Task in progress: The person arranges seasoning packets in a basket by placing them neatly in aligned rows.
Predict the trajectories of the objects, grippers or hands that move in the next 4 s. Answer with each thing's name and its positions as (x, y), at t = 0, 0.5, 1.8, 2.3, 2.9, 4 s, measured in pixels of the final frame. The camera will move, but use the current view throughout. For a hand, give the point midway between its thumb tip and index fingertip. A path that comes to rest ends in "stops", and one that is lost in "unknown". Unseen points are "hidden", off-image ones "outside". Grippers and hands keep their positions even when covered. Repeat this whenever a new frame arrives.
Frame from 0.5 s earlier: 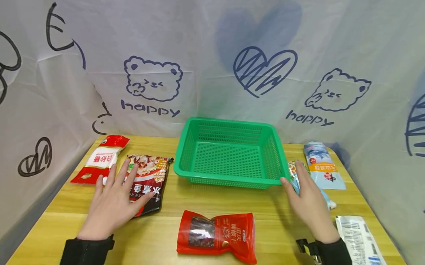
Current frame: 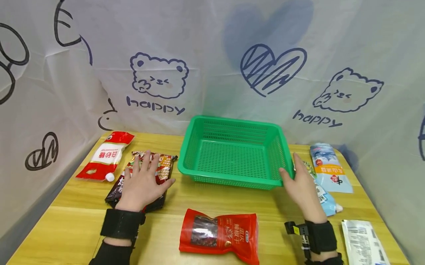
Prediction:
dark brown fish seasoning packet: (146, 177) (138, 182) (135, 174) (139, 158) (159, 150) (205, 159)
left hand: (167, 165) (169, 167) (151, 156) (147, 143) (171, 141) (220, 162)
right hand: (283, 158) (283, 163) (283, 163) (282, 162) (282, 161) (253, 159)

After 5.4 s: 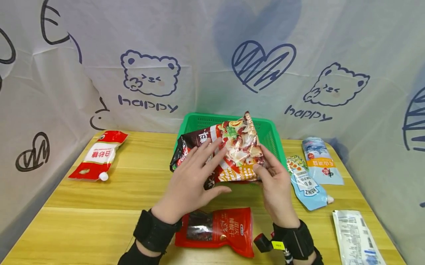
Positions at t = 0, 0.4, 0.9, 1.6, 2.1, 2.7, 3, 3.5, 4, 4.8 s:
dark brown fish seasoning packet: (221, 150) (224, 148) (224, 147) (213, 151) (203, 152) (212, 165) (218, 176) (219, 179) (214, 176) (222, 154)
left hand: (226, 166) (180, 136) (197, 147) (200, 152) (191, 149) (198, 161) (205, 171) (208, 173) (196, 158) (214, 168)
right hand: (255, 153) (264, 151) (264, 151) (249, 155) (251, 152) (253, 152) (243, 157) (233, 168) (238, 169) (247, 160)

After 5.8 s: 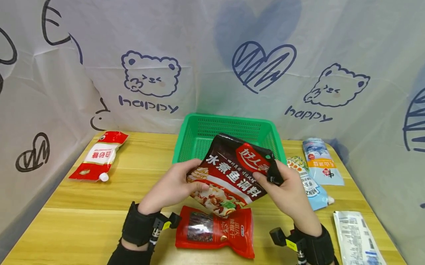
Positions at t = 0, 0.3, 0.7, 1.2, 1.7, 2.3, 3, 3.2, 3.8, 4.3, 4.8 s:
dark brown fish seasoning packet: (231, 174) (230, 173) (237, 163) (275, 141) (283, 142) (279, 148) (276, 147) stops
left hand: (209, 173) (209, 173) (204, 159) (197, 153) (200, 163) (197, 171) (197, 171) (197, 171) (197, 171) (198, 171) (196, 167)
right hand: (252, 167) (250, 166) (261, 160) (297, 145) (296, 145) (288, 150) (290, 146) (291, 146) (278, 146) (232, 173) (229, 172)

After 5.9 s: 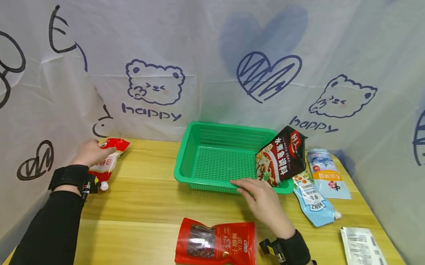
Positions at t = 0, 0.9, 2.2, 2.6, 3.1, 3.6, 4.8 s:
red and white sugar pouch: (105, 161) (110, 165) (144, 160) (170, 167) (206, 184) (216, 189) (219, 205)
left hand: (110, 147) (110, 159) (140, 148) (164, 151) (200, 164) (211, 170) (203, 167)
right hand: (232, 183) (232, 183) (232, 183) (232, 183) (232, 181) (235, 172) (233, 177)

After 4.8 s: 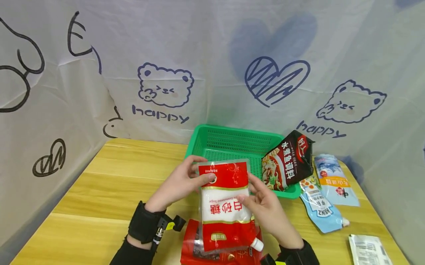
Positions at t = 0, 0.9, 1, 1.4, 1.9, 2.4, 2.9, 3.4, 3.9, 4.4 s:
red and white sugar pouch: (226, 205) (223, 203) (222, 201) (219, 185) (219, 183) (224, 190) (226, 199) (223, 188) (221, 181) (221, 177)
left hand: (210, 168) (214, 168) (213, 166) (204, 156) (200, 152) (204, 158) (209, 166) (204, 157) (196, 151) (193, 150)
right hand: (239, 179) (236, 179) (237, 179) (237, 181) (238, 182) (245, 183) (244, 187) (250, 172) (246, 173) (243, 179)

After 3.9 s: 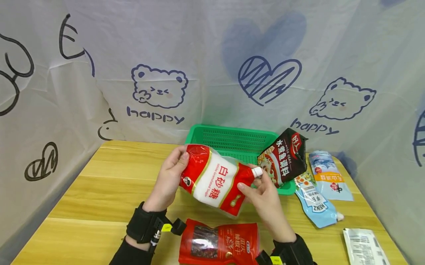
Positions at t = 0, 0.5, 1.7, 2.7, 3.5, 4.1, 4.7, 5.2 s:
red and white sugar pouch: (216, 180) (217, 176) (227, 185) (234, 175) (235, 184) (234, 193) (238, 194) (254, 149)
left hand: (191, 151) (189, 150) (207, 175) (212, 170) (221, 177) (223, 186) (227, 183) (207, 162)
right hand: (241, 172) (238, 177) (253, 170) (254, 170) (249, 175) (251, 175) (252, 174) (279, 132)

